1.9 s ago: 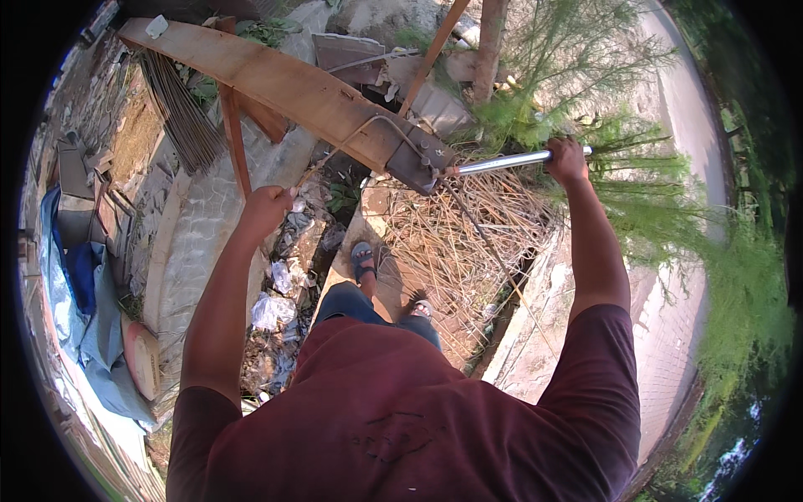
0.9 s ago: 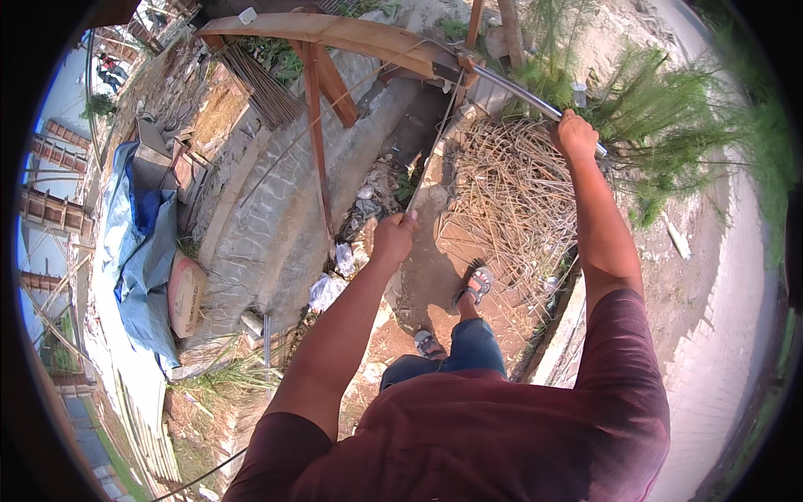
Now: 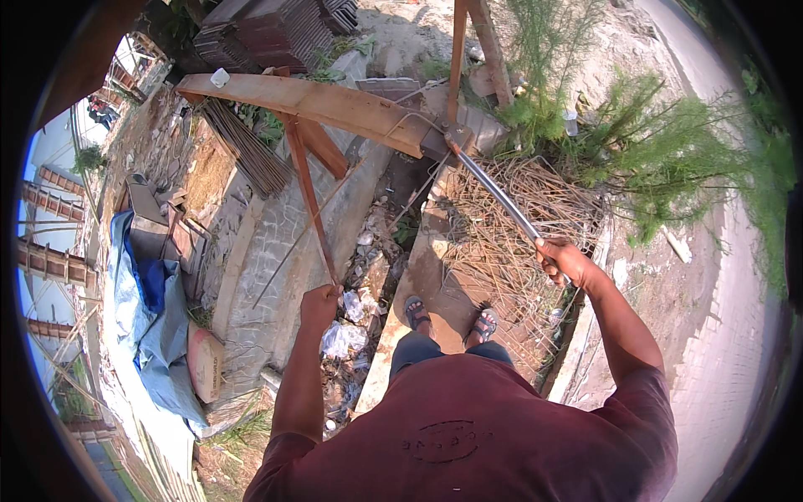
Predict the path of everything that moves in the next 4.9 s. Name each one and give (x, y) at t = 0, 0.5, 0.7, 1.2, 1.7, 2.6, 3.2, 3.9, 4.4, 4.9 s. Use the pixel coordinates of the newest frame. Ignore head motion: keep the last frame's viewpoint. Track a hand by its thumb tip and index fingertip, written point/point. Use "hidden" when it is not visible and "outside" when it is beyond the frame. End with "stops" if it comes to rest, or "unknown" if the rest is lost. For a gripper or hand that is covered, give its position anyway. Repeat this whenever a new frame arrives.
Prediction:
chrome rebar bending lever: (506, 202) (504, 211) (509, 202) (510, 210) (509, 208) (487, 157) (532, 137) (542, 126) (528, 127) (528, 166)
thin steel rebar rod: (414, 114) (401, 113) (388, 119) (390, 112) (412, 106) (387, 137) (446, 37) (437, 28) (388, 35) (371, 76)
left hand: (339, 288)/(335, 292) (332, 279)/(331, 286) (283, 242)/(286, 244) (329, 223)/(328, 223) (383, 146)/(383, 163) (291, 51)/(342, 59) outside outside outside (286, 31)/(287, 54)
right hand: (538, 242)/(541, 261) (529, 256)/(530, 277) (536, 256)/(537, 277) (532, 256)/(536, 276) (532, 266)/(548, 275) (478, 240)/(479, 245) (487, 184)/(483, 200) (518, 128)/(509, 137) (502, 138)/(496, 152) (499, 184)/(492, 184)

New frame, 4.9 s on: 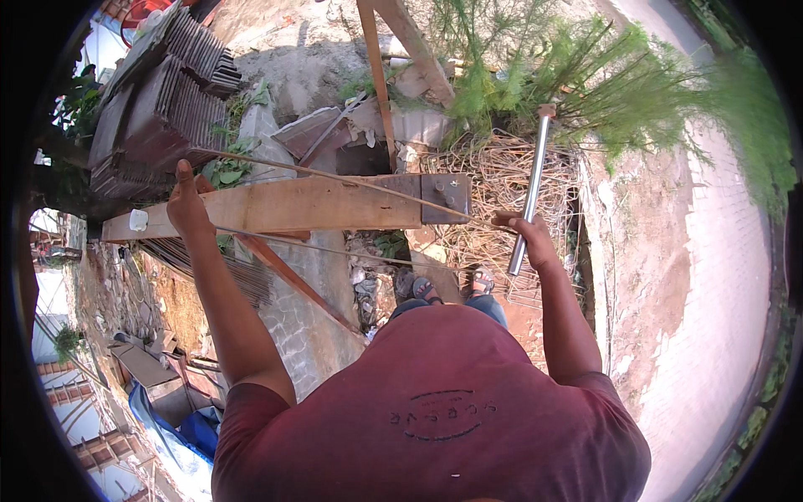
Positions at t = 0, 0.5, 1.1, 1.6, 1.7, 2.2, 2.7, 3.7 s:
chrome rebar bending lever: (533, 187) (518, 130) (515, 136) (570, 185) (562, 192) (547, 182) (512, 149) (538, 209)
thin steel rebar rod: (333, 177) (355, 184) (360, 186) (377, 190) (374, 194) (378, 200) (375, 204) (370, 199)
left hand: (183, 160)/(200, 185) (254, 209)/(249, 217) (252, 204)/(244, 211) (249, 208)/(238, 224) (248, 208)/(237, 225) (244, 210)/(233, 228) stops
right hand: (515, 221)/(501, 216) (520, 193)/(516, 189) (513, 198)/(511, 193) (606, 206)/(623, 212) (607, 198)/(621, 200) (585, 150)/(587, 142) (528, 96)/(528, 96) (584, 199)/(589, 197)

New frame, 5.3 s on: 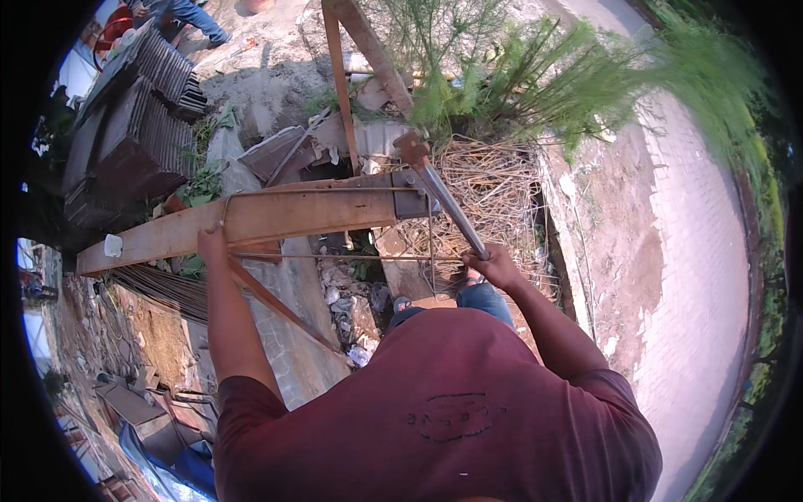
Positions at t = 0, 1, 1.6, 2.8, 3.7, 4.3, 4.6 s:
chrome rebar bending lever: (447, 200) (532, 68) (478, 111) (514, 180) (486, 146) (491, 170) (503, 236)
thin steel rebar rod: (333, 190) (321, 119) (324, 175) (334, 190) (348, 206) (335, 220) (334, 210)
left hand: (219, 220)/(210, 233) (196, 158)/(203, 165) (219, 208)/(215, 214) (223, 214)/(219, 219) (217, 220)/(208, 226) stops
right hand: (467, 260)/(470, 264) (497, 136)/(499, 140) (469, 172)/(474, 180) (543, 188)/(555, 188) (492, 105)/(487, 106) (519, 125)/(515, 125) (555, 237)/(556, 239)

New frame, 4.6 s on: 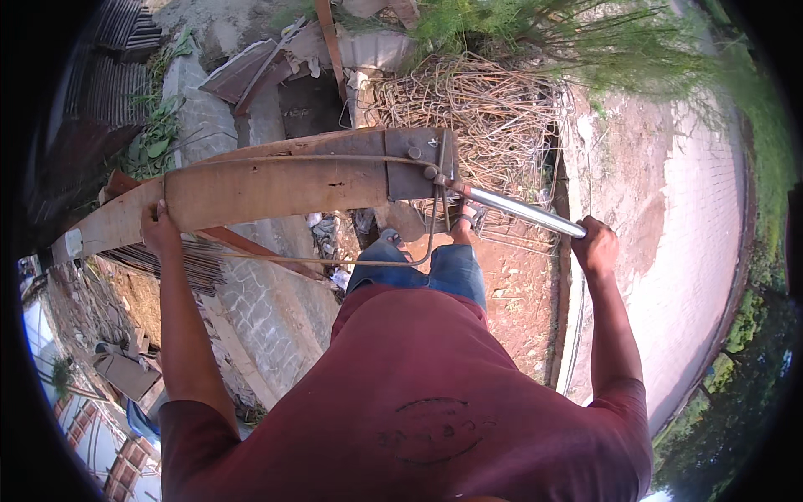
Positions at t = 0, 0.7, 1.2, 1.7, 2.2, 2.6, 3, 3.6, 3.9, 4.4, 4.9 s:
chrome rebar bending lever: (519, 210) (522, 184) (541, 166) (398, 41) (337, 107) (390, 88) (339, 146) (341, 147) (437, 116) (528, 240) (506, 203)
thin steel rebar rod: (307, 157) (292, 145) (296, 168) (325, 160) (295, 208) (311, 201) (324, 189) (330, 185) (320, 174) stops
left hand: (161, 200)/(158, 205) (259, 224)/(245, 204) (243, 236)/(237, 228) (280, 253)/(271, 251) (271, 305)/(266, 302) (280, 277)/(277, 275) (291, 257)/(297, 266) (326, 258)/(335, 267) (305, 256)/(312, 268) (305, 260)/(314, 277) (308, 257)/(316, 274)
right hand: (581, 226)/(582, 229) (567, 222)/(572, 226) (540, 221)/(545, 227) (465, 146)/(465, 132) (436, 179)/(427, 164) (468, 197)/(461, 182) (451, 173)/(458, 162) (445, 161)/(455, 142) (515, 173)/(535, 163) (566, 267)/(577, 263) (546, 243)/(557, 251)

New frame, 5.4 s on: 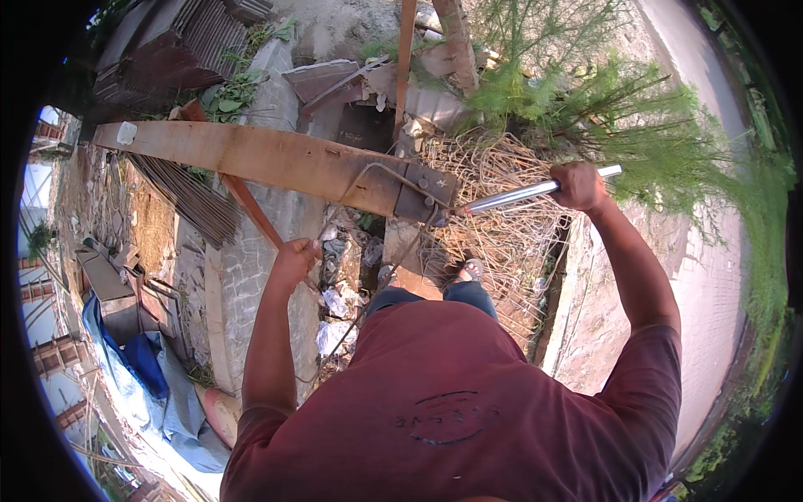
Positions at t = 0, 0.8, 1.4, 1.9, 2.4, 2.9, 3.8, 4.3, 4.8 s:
chrome rebar bending lever: (533, 191) (520, 162) (523, 177) (494, 255) (486, 268) (529, 256) (500, 422) (497, 398) (490, 331)
thin steel rebar rod: (354, 184) (350, 186) (350, 184) (362, 176) (364, 178) (375, 195) (535, 270) hidden hidden
left hand: (319, 243)/(320, 258) (315, 244)/(317, 260) (315, 241)/(316, 257) (323, 236)/(322, 253) (329, 232)/(328, 248) (340, 267)/(343, 281) (516, 268)/(514, 264) (462, 313)/(463, 290) (318, 345)/(312, 342)
right hand: (557, 189)/(564, 183) (539, 153)/(535, 148) (567, 176)/(568, 173) (525, 304)/(538, 308) (499, 326)/(514, 337) (527, 315)/(528, 324) (485, 433)/(480, 440) (488, 415)/(487, 423) (501, 354)/(511, 347)

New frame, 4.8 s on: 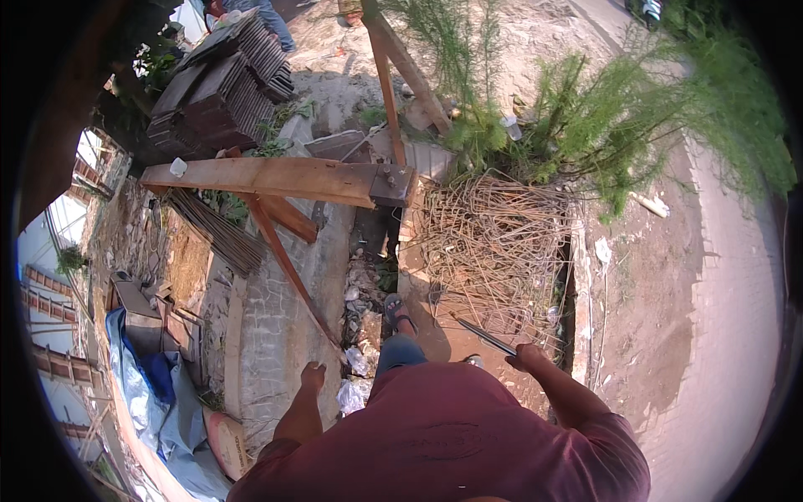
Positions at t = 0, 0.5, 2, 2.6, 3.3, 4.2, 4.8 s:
chrome rebar bending lever: (494, 340) (312, 174) (341, 171) (327, 168) (313, 168) (296, 184) (273, 235)
thin steel rebar rod: hidden hidden (253, 233) (286, 236) (199, 216) (197, 278) (230, 210)
left hand: (328, 364)/(322, 364) (339, 321)/(335, 320) (302, 261)/(302, 266) (361, 266)/(367, 268) (220, 219)/(228, 216) (274, 311)/(281, 310) (353, 328)/(353, 330)
right hand: (508, 361)/(520, 356) (354, 182)/(358, 171) (347, 177)/(355, 166) (339, 175)/(345, 165) (329, 173)/(336, 164) (303, 203)/(312, 197) (268, 261)/(274, 251)

